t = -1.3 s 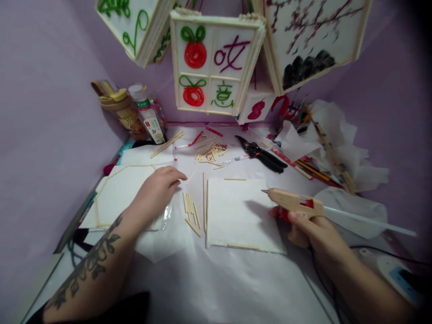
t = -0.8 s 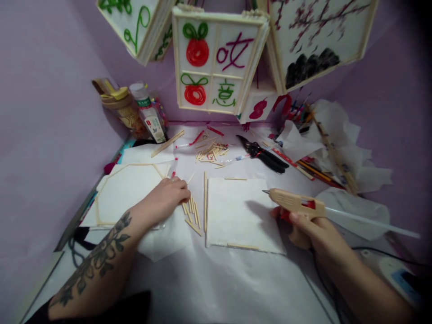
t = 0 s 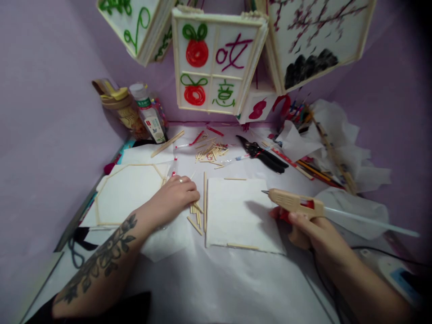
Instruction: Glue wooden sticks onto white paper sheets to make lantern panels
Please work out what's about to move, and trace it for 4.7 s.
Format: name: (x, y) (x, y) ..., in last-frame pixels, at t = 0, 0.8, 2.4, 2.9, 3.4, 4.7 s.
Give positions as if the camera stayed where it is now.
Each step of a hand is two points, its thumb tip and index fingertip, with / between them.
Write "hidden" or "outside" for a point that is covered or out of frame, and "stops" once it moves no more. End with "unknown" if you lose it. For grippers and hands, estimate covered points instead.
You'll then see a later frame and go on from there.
left hand: (195, 202)/(194, 204) (196, 211)/(197, 218) (193, 178)/(195, 181) (200, 182)/(200, 182) (197, 185)/(198, 176) (192, 182)/(192, 172)

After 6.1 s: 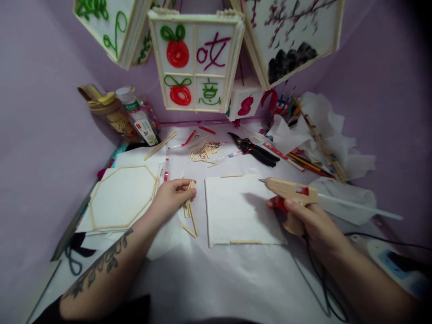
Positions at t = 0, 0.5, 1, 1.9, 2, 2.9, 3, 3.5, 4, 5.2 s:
short wooden stick: (191, 186) (194, 186) (197, 185) (215, 180) (215, 179) (216, 178) (216, 178) (206, 181) (199, 182) (199, 182)
short wooden stick: hidden hidden (192, 180) (192, 180) (192, 180) (192, 180) (192, 180) (192, 180) (192, 180) (205, 179)
left hand: (198, 191)/(196, 185) (203, 180)/(202, 178) (181, 176)/(183, 173) (210, 182)/(213, 169) (210, 183)/(213, 170) (212, 181)/(215, 168) (212, 180)/(215, 168) (206, 175)/(208, 162) (185, 177)/(179, 166) (198, 180)/(199, 168)

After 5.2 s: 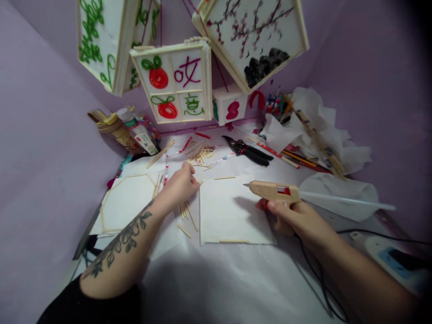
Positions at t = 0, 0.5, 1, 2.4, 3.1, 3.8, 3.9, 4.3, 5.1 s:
hot glue gun: (275, 192) (275, 192) (276, 192) (237, 182) (236, 184) (237, 189) (237, 188) (238, 189) (238, 192)
short wooden stick: (200, 183) (211, 181) (207, 186) (207, 186) (209, 191) (212, 197) (212, 198) (215, 203) (204, 189)
left hand: (193, 184)/(194, 173) (201, 186)/(205, 174) (193, 179)/(192, 171) (203, 203)/(206, 195) (204, 207)/(208, 205) (200, 202)/(204, 202) (200, 202)/(205, 200) (200, 204)/(209, 201) (192, 195)/(198, 192)
right hand: (265, 200)/(257, 199) (265, 201)/(257, 200) (264, 202)/(257, 199) (229, 192)/(231, 186) (231, 194)/(227, 187) (233, 196)/(230, 190) (233, 196)/(230, 191) (233, 196)/(231, 190) (231, 202)/(235, 201)

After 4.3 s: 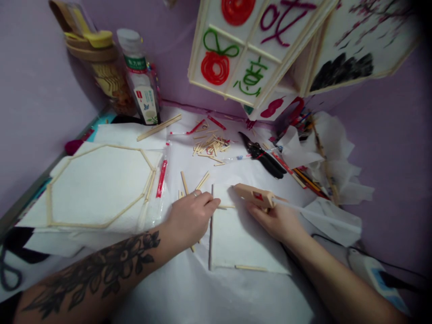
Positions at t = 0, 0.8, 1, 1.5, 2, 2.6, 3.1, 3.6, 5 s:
hot glue gun: (255, 196) (256, 201) (247, 209) (239, 211) (238, 212) (251, 203) (313, 175) (294, 173) (290, 174)
short wooden stick: (226, 207) (221, 190) (217, 187) (219, 190) (220, 192) (217, 186) (219, 192) (222, 188) (228, 189)
left hand: (208, 205)/(218, 203) (207, 193)/(214, 192) (204, 192)/(211, 192) (208, 194)/(213, 194) (209, 195)/(214, 196) (207, 193)/(212, 192) (214, 199)/(211, 190) (212, 192)/(212, 192) (217, 194)/(217, 190)
right hand: (249, 204)/(243, 195) (249, 211)/(247, 209) (243, 219)/(244, 221) (237, 219)/(237, 220) (236, 220)/(237, 221) (245, 216)/(243, 213) (294, 179)/(292, 183) (281, 181)/(279, 187) (278, 183)/(273, 182)

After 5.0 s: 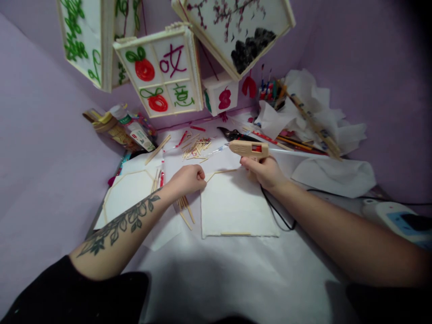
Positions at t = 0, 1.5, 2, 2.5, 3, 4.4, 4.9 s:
hot glue gun: (249, 148) (250, 150) (250, 150) (250, 151) (249, 151) (226, 168) (248, 145)
short wooden stick: (209, 178) (208, 177) (206, 180) (206, 180) (206, 176) (195, 178) (195, 178)
left hand: (202, 185)/(203, 182) (209, 189)/(210, 178) (196, 177)/(202, 171) (198, 187)/(200, 189) (194, 184)/(209, 179) (193, 181)/(196, 183) (188, 178)/(187, 181)
right hand: (239, 160)/(241, 160) (239, 161)/(241, 161) (239, 161)/(241, 162) (239, 162)/(243, 163) (239, 162)/(242, 164) (224, 178)/(217, 169) (241, 153)/(240, 160)

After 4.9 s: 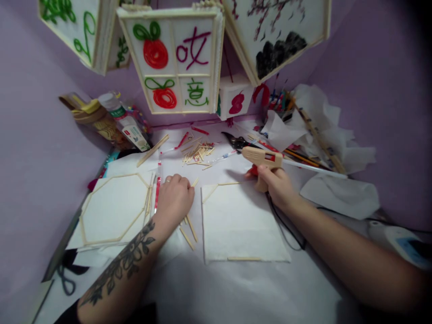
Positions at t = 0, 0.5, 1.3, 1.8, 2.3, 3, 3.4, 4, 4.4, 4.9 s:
hot glue gun: (263, 157) (261, 158) (268, 152) (279, 160) (292, 157) stops
short wooden stick: hidden hidden (249, 207) (243, 207) (260, 206) (258, 192) (258, 188) (259, 189) (260, 184) (250, 185)
left hand: (190, 187)/(188, 189) (190, 186)/(187, 188) (241, 201)/(241, 200) (234, 203)/(235, 204) (254, 195)/(252, 196) (248, 187)/(247, 188) (249, 183)/(249, 182) (253, 184)/(248, 187) (255, 181)/(251, 181) (246, 180)/(244, 181)
right hand: (256, 165)/(251, 172) (256, 166)/(250, 175) (263, 163)/(262, 172) (272, 169)/(275, 183) (284, 163)/(275, 169) (281, 164)/(277, 176) stops

